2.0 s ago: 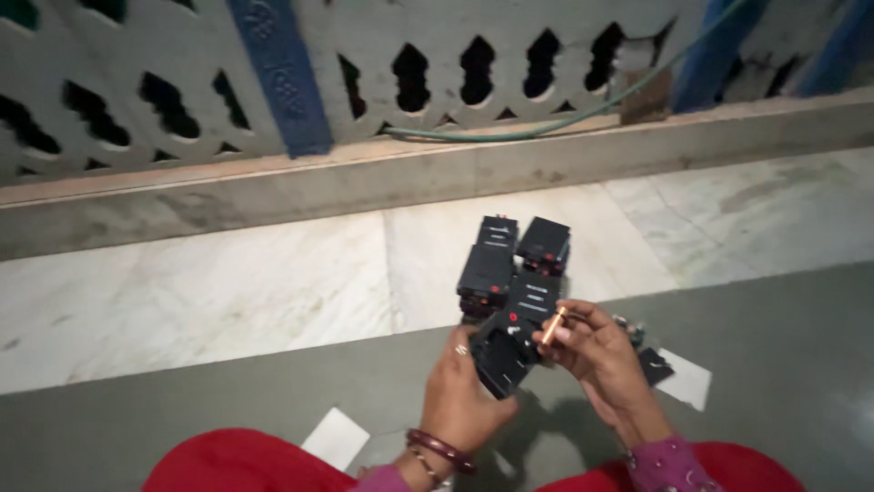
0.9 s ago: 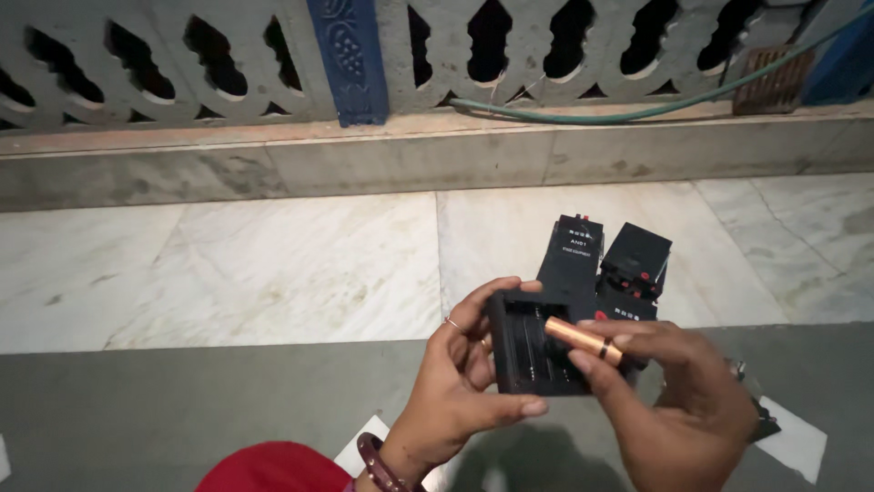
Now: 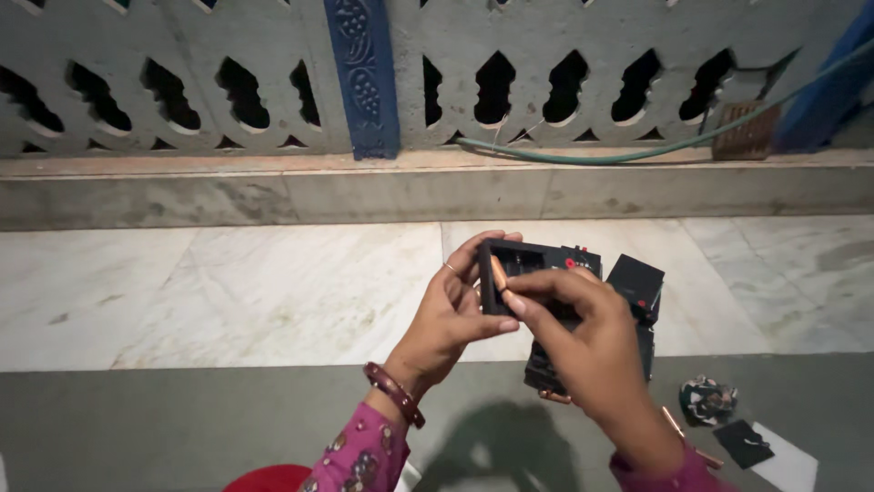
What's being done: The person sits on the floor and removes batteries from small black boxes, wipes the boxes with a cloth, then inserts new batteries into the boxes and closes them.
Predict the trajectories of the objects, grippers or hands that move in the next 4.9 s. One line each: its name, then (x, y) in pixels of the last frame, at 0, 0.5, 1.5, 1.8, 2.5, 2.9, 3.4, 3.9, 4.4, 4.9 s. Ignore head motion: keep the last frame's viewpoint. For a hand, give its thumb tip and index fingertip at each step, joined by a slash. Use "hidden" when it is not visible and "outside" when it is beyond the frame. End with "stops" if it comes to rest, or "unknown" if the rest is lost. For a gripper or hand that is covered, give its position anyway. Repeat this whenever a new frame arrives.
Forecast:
black battery box: (526, 277) (506, 280) (509, 296) (510, 306) (473, 308) (538, 378) (528, 370) (518, 332) (505, 316) (498, 307)
copper AA battery: (500, 275) (482, 282) (481, 305) (487, 313) (440, 316) (508, 387) (497, 380) (485, 332) (484, 314) (488, 308)
copper AA battery: (554, 396) (554, 396) (554, 396) (554, 396) (554, 396) (549, 400) (543, 404) (557, 380) (481, 300) (461, 281)
left hand: (512, 329)/(504, 232) (496, 330)/(489, 243) (499, 335)/(486, 267) (499, 332)/(488, 286) (450, 315)/(445, 294) (517, 366)/(518, 358) (494, 358)/(503, 351) (497, 345)/(495, 303) (484, 327)/(486, 281) (513, 362)/(477, 259)
right hand: (515, 305)/(515, 288) (492, 307)/(494, 299) (495, 323)/(500, 309) (511, 333)/(512, 313) (553, 368)/(550, 362) (564, 411)/(564, 403) (563, 421)/(558, 404) (561, 378)/(566, 354) (523, 294)/(528, 265) (523, 274)/(525, 257)

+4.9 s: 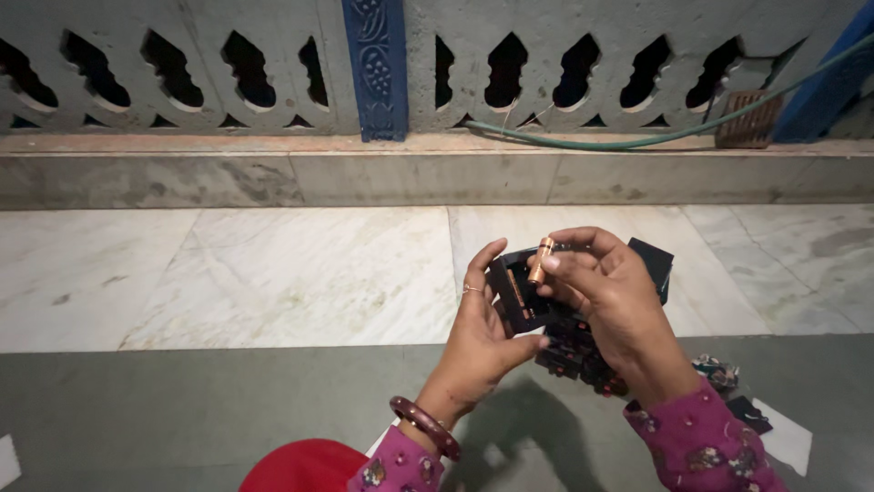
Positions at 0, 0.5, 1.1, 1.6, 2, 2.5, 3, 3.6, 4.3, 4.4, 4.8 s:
copper AA battery: (516, 292) (510, 284) (509, 284) (507, 283) (509, 289) (508, 288) (513, 302) (513, 301) (498, 288) (499, 287) (515, 301)
copper AA battery: (541, 260) (528, 273) (526, 275) (535, 274) (531, 277) (523, 280) (521, 296) (522, 297) (512, 284) (513, 283) (525, 294)
left hand: (543, 345)/(503, 245) (533, 329)/(508, 242) (531, 330)/(505, 240) (521, 326)/(501, 234) (523, 331)/(507, 240) (528, 332)/(504, 243) (533, 342)/(511, 255) (523, 342)/(515, 255) stops
right hand: (551, 259)/(550, 242) (535, 276)/(533, 249) (530, 279)/(529, 251) (546, 287)/(562, 228) (538, 271)/(541, 254) (524, 272)/(527, 260) (522, 290)/(520, 277) (528, 285)/(549, 253) (566, 273)/(580, 259) (566, 274)/(575, 263) (529, 293)/(532, 285)

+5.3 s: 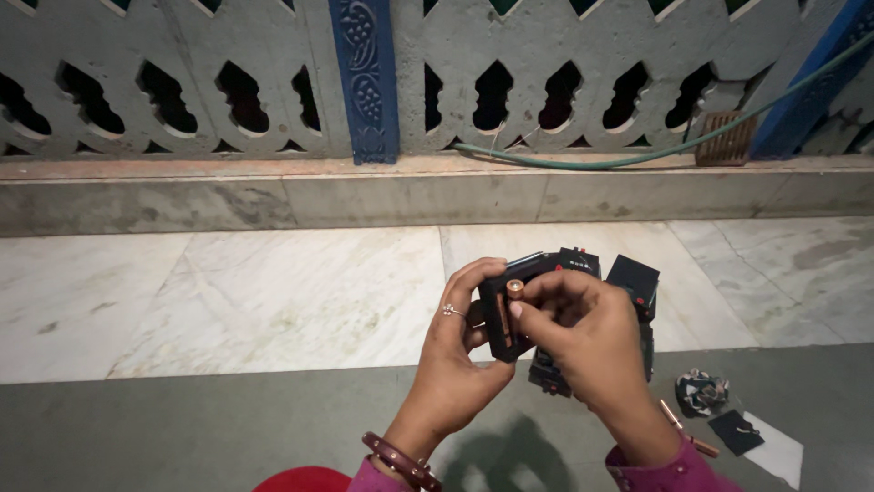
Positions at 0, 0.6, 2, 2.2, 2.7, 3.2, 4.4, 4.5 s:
black battery box: (516, 302) (514, 305) (554, 322) (613, 374) (649, 391) (628, 322) (505, 264) (505, 265)
copper AA battery: (503, 320) (498, 316) (529, 328) (596, 378) (623, 392) (596, 328) (477, 283) (476, 285)
copper AA battery: (515, 303) (515, 303) (541, 323) (605, 374) (634, 391) (608, 324) (489, 277) (488, 278)
copper AA battery: (705, 447) (705, 447) (705, 447) (705, 447) (691, 440) (697, 341) (510, 274) (512, 278)
left hand: (510, 355)/(503, 267) (515, 353)/(497, 265) (558, 369)/(524, 290) (622, 416)/(590, 338) (643, 428)/(619, 355) (618, 365)/(591, 284) (510, 329)/(464, 236) (510, 325)/(463, 237)
right hand: (518, 309)/(518, 294) (519, 302)/(519, 281) (586, 323)/(586, 315) (673, 349)/(674, 342) (691, 437)/(701, 433) (696, 355)/(701, 331) (525, 310)/(532, 297) (523, 313)/(531, 295)

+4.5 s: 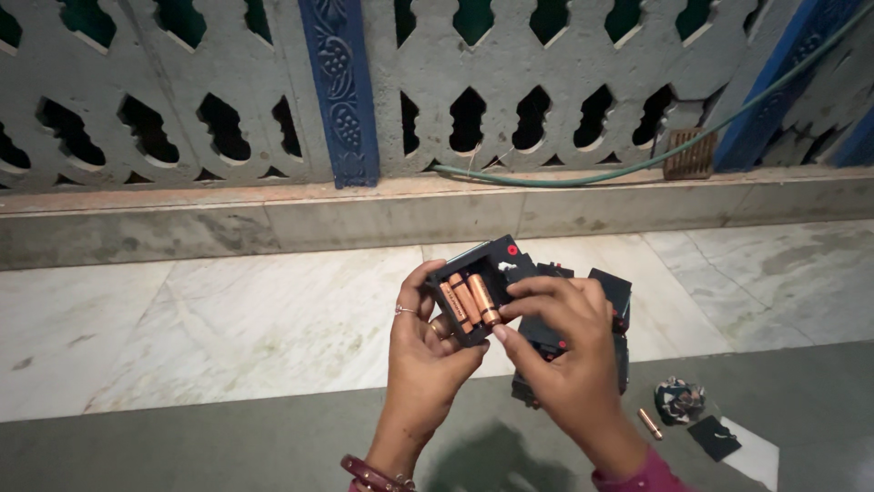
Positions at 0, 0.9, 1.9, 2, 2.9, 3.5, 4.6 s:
black battery box: (481, 287) (486, 293) (505, 307) (509, 309) (619, 354) (545, 313) (480, 304)
copper AA battery: (455, 306) (448, 308) (470, 316) (476, 318) (589, 355) (517, 317) (460, 309)
copper AA battery: (466, 299) (462, 303) (482, 312) (488, 314) (600, 354) (528, 314) (469, 305)
copper AA battery: (483, 299) (480, 299) (496, 311) (502, 313) (615, 355) (544, 313) (478, 304)
copper AA battery: (650, 424) (650, 424) (650, 424) (650, 424) (650, 424) (647, 333) (491, 299)
left hand: (487, 343)/(441, 261) (468, 348)/(442, 262) (491, 353)/(469, 278) (501, 357)/(473, 281) (610, 393)/(582, 314) (546, 356)/(506, 278) (488, 343)/(450, 271)
right hand: (498, 332)/(505, 314) (487, 333)/(499, 258) (509, 314)/(519, 291) (515, 316)/(525, 292) (662, 400)/(661, 390) (646, 332)/(654, 318) (490, 301)/(489, 272)

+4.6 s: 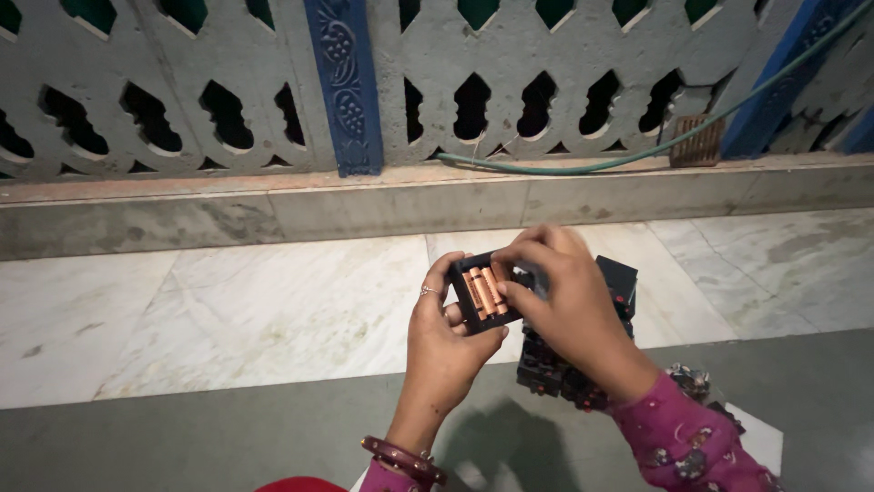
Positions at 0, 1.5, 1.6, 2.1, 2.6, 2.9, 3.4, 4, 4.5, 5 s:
black battery box: (494, 290) (518, 302) (519, 302) (597, 338) (639, 370) (618, 355) (603, 344) (530, 347) (511, 342) (503, 342)
copper AA battery: (474, 295) (485, 306) (486, 307) (563, 339) (607, 370) (589, 358) (569, 344) (525, 304) (494, 292) (483, 293)
copper AA battery: (483, 291) (497, 304) (499, 304) (575, 336) (619, 368) (600, 356) (579, 340) (529, 317) (495, 306) (483, 307)
copper AA battery: (494, 290) (509, 303) (511, 304) (587, 338) (630, 370) (611, 357) (591, 340) (534, 331) (491, 321) (483, 319)
copper AA battery: (508, 284) (522, 299) (523, 300) (600, 334) (644, 367) (624, 353) (603, 336) (539, 345) (490, 334) (477, 331)
black battery cover: (728, 417) (728, 417) (728, 417) (721, 419) (716, 420) (709, 445) (702, 364) (600, 291) (522, 316) (513, 320)
left hand: (504, 330)/(463, 256) (514, 345)/(469, 267) (512, 346)/(468, 269) (590, 380)/(556, 299) (631, 409)/(599, 331) (616, 396)/(581, 321) (601, 380)/(563, 310) (497, 311)/(528, 294) (465, 288)/(517, 296) (458, 288)/(498, 289)
right hand: (506, 287)/(504, 257) (530, 296)/(534, 271) (537, 291)/(536, 273) (640, 319)/(627, 301) (705, 421)/(724, 406) (707, 429)/(724, 411) (717, 365)/(727, 359) (615, 282)/(611, 258) (533, 301)/(531, 279) (520, 307)/(511, 286)

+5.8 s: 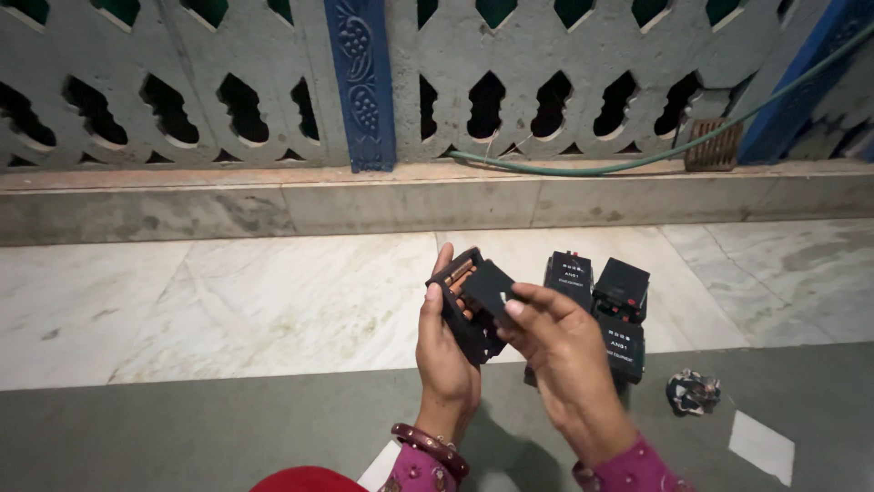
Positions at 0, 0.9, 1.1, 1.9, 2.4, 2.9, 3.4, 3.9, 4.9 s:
black battery box: (467, 309) (478, 309) (478, 309) (487, 312) (504, 327) (551, 328) (597, 351) (595, 346) (472, 300)
black battery cover: (493, 291) (481, 293) (480, 294) (485, 296) (502, 306) (550, 306) (590, 334) (589, 325) (465, 281)
crumpled patterned cloth: (692, 392) (692, 392) (692, 392) (692, 392) (692, 392) (692, 392) (685, 391) (678, 389) (560, 332)
left hand: (429, 286)/(451, 245) (426, 286)/(472, 246) (425, 284)/(473, 247) (431, 288)/(478, 251) (490, 297)/(506, 271) (543, 339)/(526, 294) (591, 360)/(576, 324) (582, 353)/(559, 310) (449, 306)/(452, 273)
right hand: (517, 310)/(515, 293) (486, 343)/(492, 301) (482, 346)/(488, 301) (485, 346)/(497, 308) (501, 339)/(523, 296) (564, 332)/(563, 320) (658, 345)/(660, 326) (672, 395)/(678, 381) (565, 341)/(559, 317)

